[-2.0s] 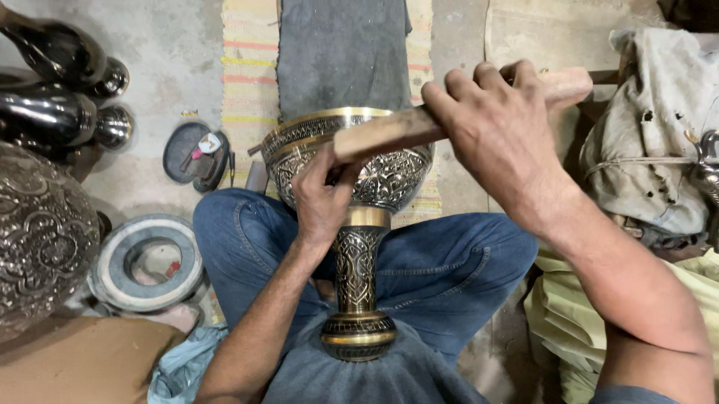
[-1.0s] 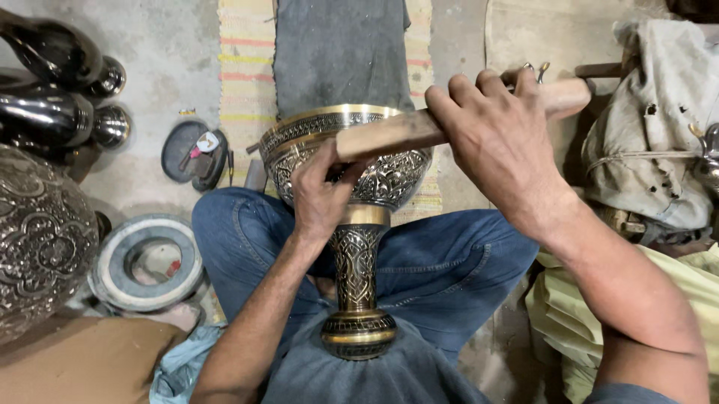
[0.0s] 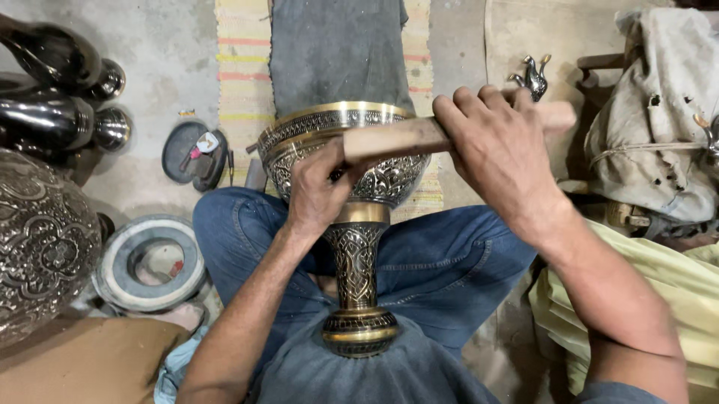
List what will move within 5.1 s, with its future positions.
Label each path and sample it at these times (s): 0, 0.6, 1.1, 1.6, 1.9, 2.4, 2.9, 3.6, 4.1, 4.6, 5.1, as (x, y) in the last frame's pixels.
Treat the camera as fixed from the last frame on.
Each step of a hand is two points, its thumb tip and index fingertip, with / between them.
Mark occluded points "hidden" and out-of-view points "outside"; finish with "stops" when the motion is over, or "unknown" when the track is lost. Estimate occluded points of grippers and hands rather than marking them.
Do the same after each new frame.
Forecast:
wooden mallet stick: (458, 131) (461, 157) (449, 162) (454, 182) (468, 180) (449, 186) (471, 175) (444, 180) (462, 169) (443, 170) (463, 170)
small metal chisel: (338, 172) (354, 165) (385, 157) (391, 167) (393, 168) (392, 172) (386, 163) (385, 166) (379, 162) (375, 164) (377, 169)
left hand: (368, 167)/(365, 146) (371, 173)/(371, 149) (383, 176)/(399, 152) (380, 181)/(406, 167) (385, 181)/(406, 165) (383, 182)/(403, 168) (379, 181)/(399, 166) (376, 181)/(398, 164) (374, 179)/(393, 161) (371, 181)/(390, 164) (367, 182)/(389, 163)
right hand: (450, 136)/(451, 112) (463, 172)/(469, 145) (436, 175)/(453, 156) (453, 165)/(463, 165) (444, 177)/(456, 168) (451, 173)/(459, 169) (446, 180)/(458, 167) (447, 178)/(458, 165) (443, 174)/(460, 156) (444, 173)/(453, 156) (442, 168)/(460, 145)

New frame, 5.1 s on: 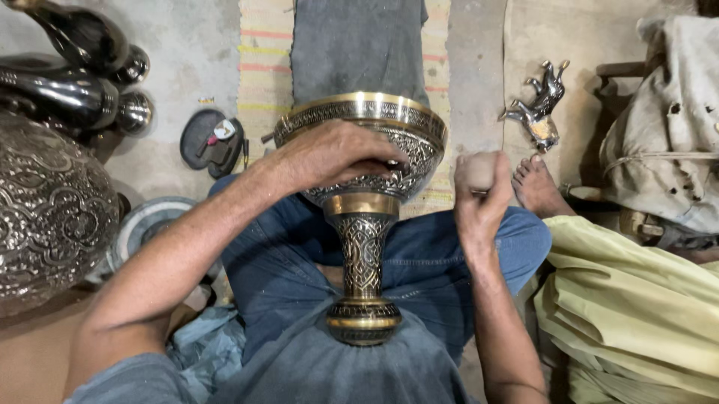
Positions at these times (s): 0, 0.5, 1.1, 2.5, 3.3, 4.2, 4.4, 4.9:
wooden mallet stick: (479, 173) (460, 178) (459, 174) (468, 163) (461, 170) (439, 168) (446, 168) (448, 173)
small metal chisel: (393, 165) (389, 170) (382, 165) (381, 167) (376, 171) (367, 174) (369, 173) (355, 184)
left hand: (382, 177)/(406, 160) (379, 178)/(403, 163) (377, 180)/(396, 165) (371, 180)/(387, 161) (366, 181)/(383, 160) (361, 190)/(378, 166) (361, 189)/(373, 166) (355, 186)/(364, 165)
right hand: (457, 169)/(478, 147) (458, 171)/(472, 159) (452, 176)/(465, 157) (463, 176)/(463, 152) (457, 165)/(462, 145) (452, 171)/(447, 151) stops

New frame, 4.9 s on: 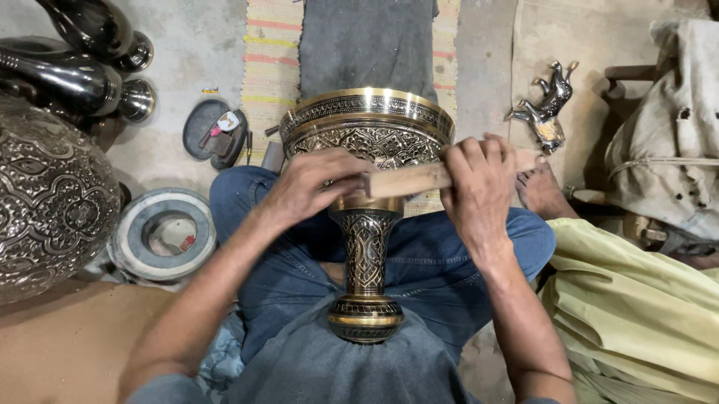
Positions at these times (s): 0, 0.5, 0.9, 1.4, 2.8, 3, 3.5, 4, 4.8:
wooden mallet stick: (452, 174) (436, 117) (394, 134) (395, 131) (398, 134) (399, 131) (398, 134) (394, 138) (403, 137)
small metal chisel: (359, 183) (336, 196) hidden hidden hidden hidden hidden hidden hidden
left hand: (359, 184)/(369, 164) (354, 186)/(339, 181) (359, 193)/(345, 180) (361, 194)/(349, 183) (352, 190)/(347, 183) (354, 192)/(343, 183) (359, 198)/(348, 191) (357, 197)/(347, 190) (366, 197)/(355, 187)
right hand: (449, 179)/(447, 154) (425, 121)/(400, 101) (386, 145)/(370, 118) (387, 140)/(365, 122) (388, 147)/(361, 138) (384, 146)/(363, 135) (385, 144)/(362, 136) (368, 153)/(356, 147) (378, 149)/(360, 148)

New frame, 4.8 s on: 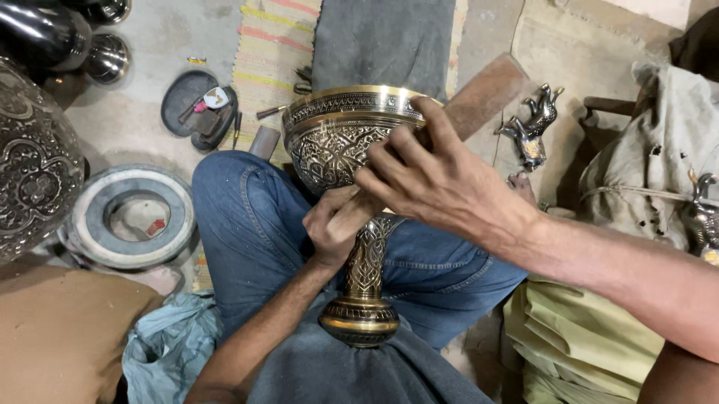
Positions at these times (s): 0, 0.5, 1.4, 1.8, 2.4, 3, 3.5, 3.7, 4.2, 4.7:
wooden mallet stick: (427, 148) (476, 96) (507, 145) (494, 138) (533, 136) (519, 158) (485, 162) (482, 162) (515, 169) (482, 166)
engraved goblet-shaped brass vase: (366, 186) (367, 184) (374, 190) (381, 190) stops
small metal chisel: hidden (251, 115) (420, 102) (458, 124) (451, 123) (456, 131) (455, 132) stops
left hand: (367, 201)/(356, 189) (247, 118)/(254, 117) (427, 125)/(434, 98) (459, 148)/(474, 124) (451, 146)/(468, 124) (456, 153)/(472, 132) (450, 153)/(467, 133) (450, 154)/(467, 134) stops
right hand: (396, 156)/(382, 153) (443, 115)/(476, 98) (477, 160)/(507, 153) (481, 163)/(510, 137) (498, 157)/(519, 148) (487, 167)/(503, 161) (485, 169)/(500, 166) (482, 170)/(503, 168) (484, 177)/(507, 167) (483, 184)/(507, 171)

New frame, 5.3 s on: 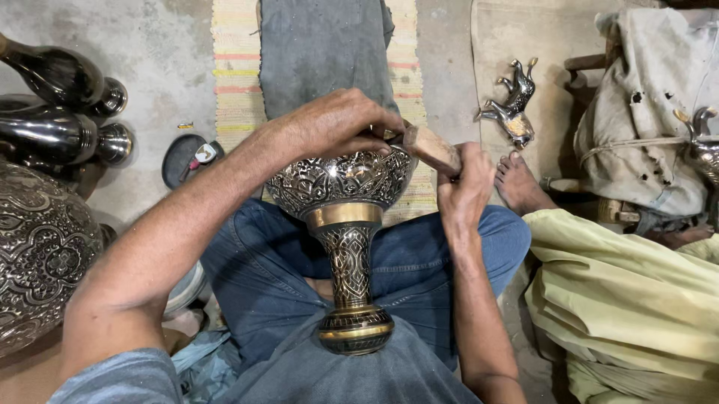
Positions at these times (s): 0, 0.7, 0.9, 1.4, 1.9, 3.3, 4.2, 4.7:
wooden mallet stick: (436, 153) (465, 142) (462, 140) (428, 137) (429, 125) (432, 122) (429, 162) (455, 160)
small metal chisel: (385, 134) (382, 132) (379, 131) (371, 125) (359, 118) (361, 122) (377, 144) (375, 148)
left hand: (384, 152)/(403, 133) (383, 153)/(401, 132) (383, 151)/(398, 130) (371, 150)/(384, 121) (366, 136)/(372, 111) (367, 142)/(372, 117) (374, 161)/(390, 147) (374, 165)/(395, 147)
right hand: (443, 169)/(457, 152) (445, 161)/(458, 148) (443, 162)/(458, 146) (443, 153)/(451, 138) (435, 144)/(444, 116) (435, 147)/(454, 134) (435, 159)/(450, 147) (432, 167)/(455, 152)

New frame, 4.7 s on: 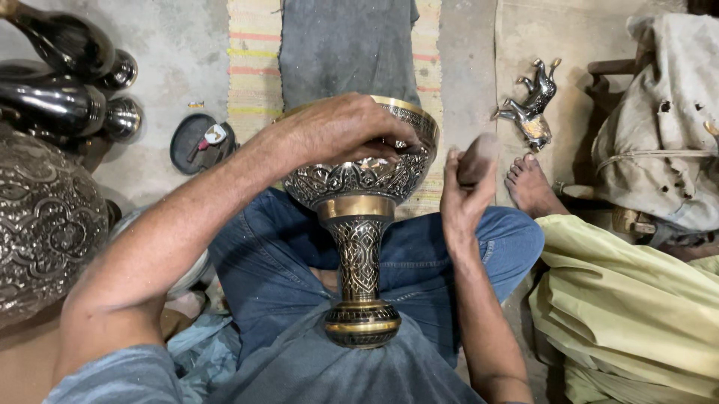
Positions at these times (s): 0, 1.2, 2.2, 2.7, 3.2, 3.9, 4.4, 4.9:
wooden mallet stick: (475, 162) (478, 150) (474, 137) (442, 145) (474, 129) (434, 136) (443, 128) (435, 105)
small metal chisel: (397, 144) (391, 140) (383, 136) (375, 134) (365, 126) (362, 130) (361, 136) (346, 143)
left hand: (395, 161)/(418, 145) (389, 158)/(406, 141) (383, 156)/(398, 135) (376, 153)/(388, 129) (369, 147)/(377, 122) (367, 148)/(373, 123) (365, 153)/(374, 123) (357, 157)/(361, 129)
right hand: (450, 167)/(477, 154) (451, 165)/(476, 144) (455, 159)/(473, 134) (456, 159)/(465, 140) (447, 151)/(470, 122) (447, 148)/(454, 130) (446, 150)/(455, 129) (445, 140)/(458, 115)

